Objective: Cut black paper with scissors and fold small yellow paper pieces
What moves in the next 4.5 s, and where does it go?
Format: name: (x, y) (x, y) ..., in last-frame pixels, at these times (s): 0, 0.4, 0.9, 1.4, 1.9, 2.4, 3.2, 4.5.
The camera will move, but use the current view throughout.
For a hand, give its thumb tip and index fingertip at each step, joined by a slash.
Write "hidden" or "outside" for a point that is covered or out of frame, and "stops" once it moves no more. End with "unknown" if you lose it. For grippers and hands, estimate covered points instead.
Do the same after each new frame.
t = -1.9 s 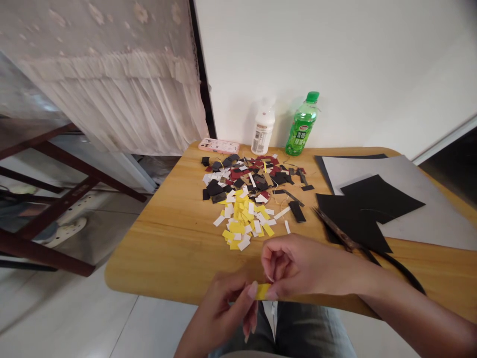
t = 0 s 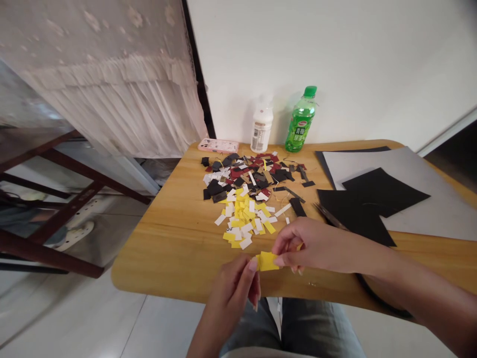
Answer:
small stack of yellow paper pieces: (267, 262) (265, 263) (264, 267) (280, 279) (282, 276) (284, 275) (282, 284) (281, 277)
left hand: (256, 258)/(257, 291) (257, 260)/(256, 292) (259, 269)/(257, 299) (277, 281)/(275, 283) (285, 279)/(276, 274) (284, 281)/(276, 275) (291, 298)/(283, 283) (278, 281)/(278, 279)
right hand: (275, 270)/(276, 264) (269, 275)/(275, 259) (269, 280)/(270, 260) (290, 277)/(283, 279) (294, 276)/(286, 278) (292, 278)/(284, 275) (295, 288)/(288, 291) (287, 281)/(284, 278)

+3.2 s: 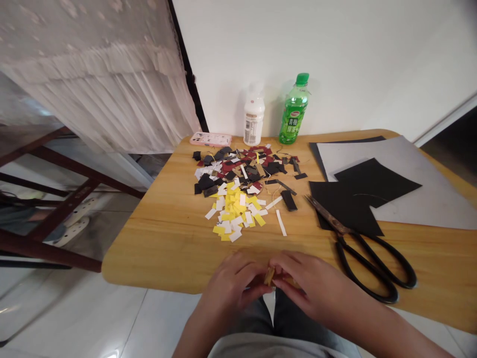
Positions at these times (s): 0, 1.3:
left hand: (276, 288)/(269, 274) (264, 272)/(265, 270)
right hand: (282, 279)/(275, 281) (275, 272)/(272, 269)

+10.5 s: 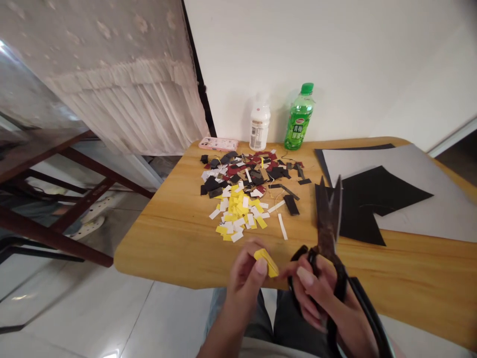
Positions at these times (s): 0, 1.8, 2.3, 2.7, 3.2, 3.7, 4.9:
black-handled scissors: (329, 261) hidden (324, 274) (313, 275) (328, 273) hidden (345, 243)
small stack of yellow paper pieces: (266, 263) (273, 265) (285, 287) (279, 305) (270, 288) (271, 296) (259, 269)
left hand: (261, 259)/(263, 272) (269, 254)/(266, 270) (284, 284)/(283, 287) (279, 314)/(290, 306) (269, 306)/(274, 291) (283, 330)/(276, 290) (263, 272)/(255, 261)

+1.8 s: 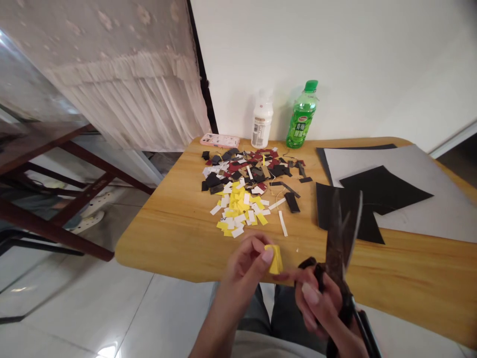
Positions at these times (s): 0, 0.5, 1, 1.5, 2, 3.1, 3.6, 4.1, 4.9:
black-handled scissors: hidden (323, 267) (313, 268) (327, 266) hidden (345, 239) (364, 216) (351, 216) (351, 214)
small stack of yellow paper pieces: (274, 260) (285, 281) (279, 297) (270, 281) (271, 288) (259, 263) (254, 268) (252, 271) (250, 275)
left hand: (270, 248)/(266, 264) (285, 278)/(283, 280) (280, 306)/(290, 298) (270, 298)/(274, 284) (283, 321)/(277, 283) (264, 265)/(255, 256) (256, 275)/(249, 261) (254, 278)/(247, 263) (241, 271)/(242, 298)

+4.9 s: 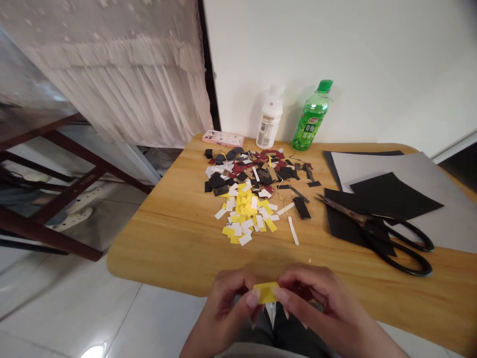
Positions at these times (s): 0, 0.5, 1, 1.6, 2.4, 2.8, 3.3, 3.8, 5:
small stack of yellow paper pieces: (266, 292) (261, 282) (259, 271) (264, 283) (273, 297) (272, 295) (271, 298) (275, 295) (270, 277)
left hand: (258, 289)/(255, 318) (252, 272)/(246, 302) (251, 259)/(245, 290) (254, 266)/(249, 300) (268, 279)/(258, 306) (265, 279)/(259, 307) (263, 292)/(254, 307) (268, 283)/(262, 308) (263, 266)/(259, 294)
right hand: (268, 290)/(275, 309) (268, 223)/(264, 218) (265, 228)/(265, 228) (293, 294)/(274, 296) (282, 306)/(275, 309) (279, 309)/(270, 305) (278, 313)/(267, 305) (280, 296)/(270, 286) (268, 212)/(273, 213)

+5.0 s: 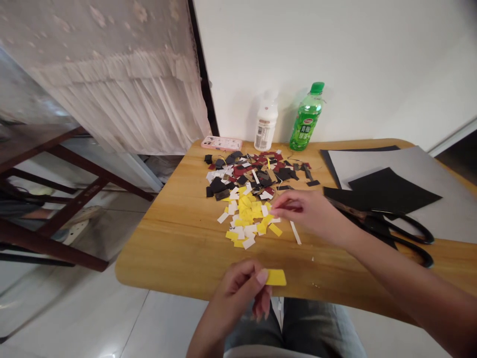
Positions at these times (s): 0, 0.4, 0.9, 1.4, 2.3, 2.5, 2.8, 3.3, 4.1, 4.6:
black-handled scissors: (370, 220) (370, 220) (370, 220) (370, 220) (370, 220) (370, 220) (370, 220) (373, 222) (457, 284) (415, 285)
small stack of yellow paper pieces: (274, 277) (270, 267) (273, 265) (273, 267) (276, 278) (280, 285) (282, 288) (297, 302) (332, 279) (336, 285)
left hand: (268, 267)/(265, 295) (263, 271)/(272, 288) (267, 268)/(271, 292) (273, 276)/(274, 296) (276, 288)/(277, 290) (281, 298)/(281, 285) (274, 294)/(278, 291) (286, 310)/(290, 300) (327, 292)/(324, 278) (327, 300)/(333, 281)
right hand: (270, 213)/(274, 214) (276, 263)/(277, 268) (289, 264)/(287, 265) (288, 265)/(285, 266) (287, 268)/(284, 270) (290, 276)/(288, 278) (350, 240)/(343, 233) (371, 227)/(374, 218) (390, 276)/(386, 289) (345, 283)/(351, 289)

